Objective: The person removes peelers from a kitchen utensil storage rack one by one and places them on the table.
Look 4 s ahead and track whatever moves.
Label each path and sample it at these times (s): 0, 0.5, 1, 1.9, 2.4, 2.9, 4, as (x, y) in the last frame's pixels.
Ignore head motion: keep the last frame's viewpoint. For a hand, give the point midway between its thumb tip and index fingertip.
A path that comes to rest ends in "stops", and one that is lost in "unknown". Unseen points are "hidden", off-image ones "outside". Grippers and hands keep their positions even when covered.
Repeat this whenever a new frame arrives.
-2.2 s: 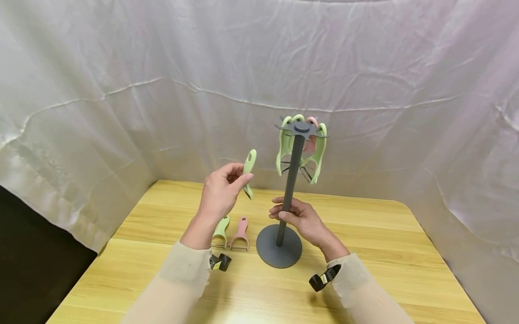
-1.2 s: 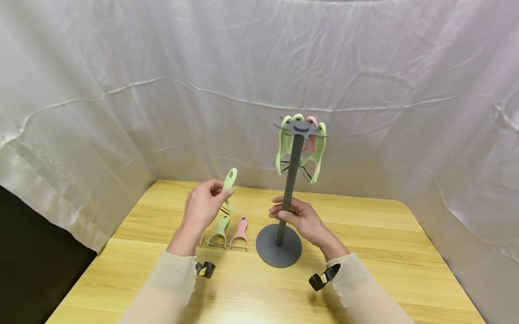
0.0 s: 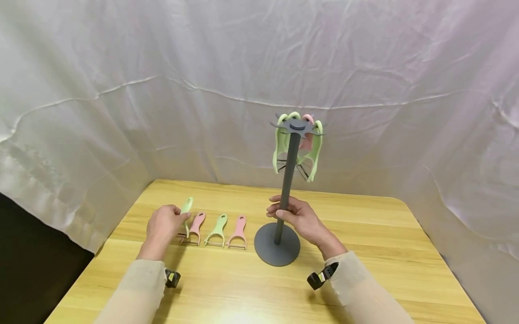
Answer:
green peeler: (185, 215) (175, 221) (175, 222) (176, 224) (177, 225) (178, 225) (174, 228)
left hand: (187, 216) (179, 221) (177, 223) (180, 226) (180, 227) (181, 225) (214, 196)

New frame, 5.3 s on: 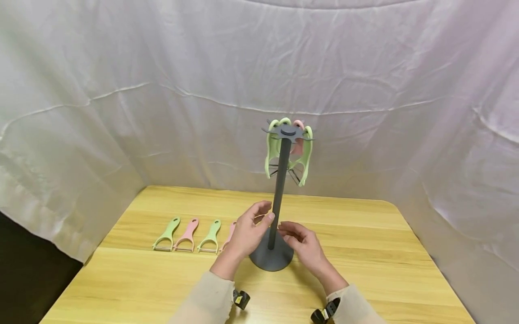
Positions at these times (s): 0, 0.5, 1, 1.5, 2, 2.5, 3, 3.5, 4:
left hand: (275, 208) (282, 213) stops
right hand: (284, 229) (286, 234) (289, 234) (291, 232) (299, 220) (303, 209) (311, 192) (319, 168) (311, 151)

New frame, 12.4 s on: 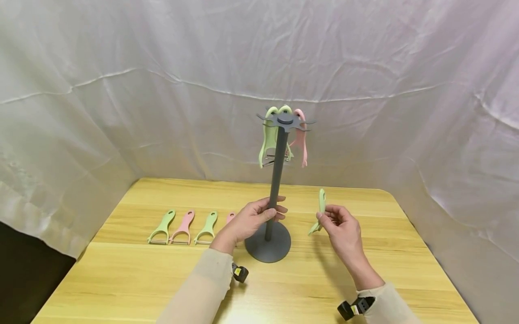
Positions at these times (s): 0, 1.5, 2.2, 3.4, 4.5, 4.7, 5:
green peeler: (321, 212) (311, 231) (304, 231) stops
right hand: (321, 211) (313, 227) (307, 228) stops

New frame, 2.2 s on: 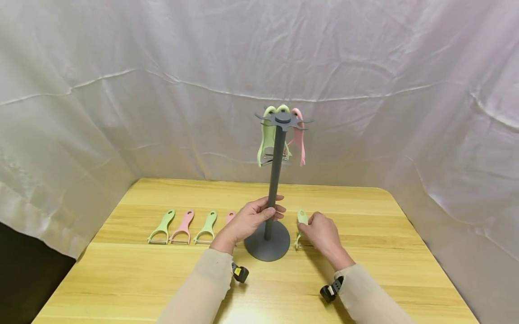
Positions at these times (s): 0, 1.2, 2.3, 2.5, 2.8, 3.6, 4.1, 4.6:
right hand: (306, 227) (306, 231) (306, 232) (306, 232) (308, 229) (309, 224) (308, 223) (310, 215)

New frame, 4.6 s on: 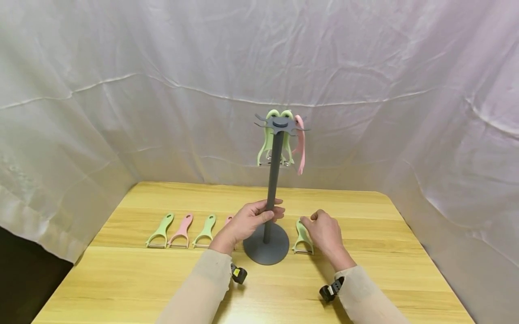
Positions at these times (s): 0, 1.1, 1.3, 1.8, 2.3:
right hand: (308, 218) (313, 181) (314, 175) (315, 160) (306, 148)

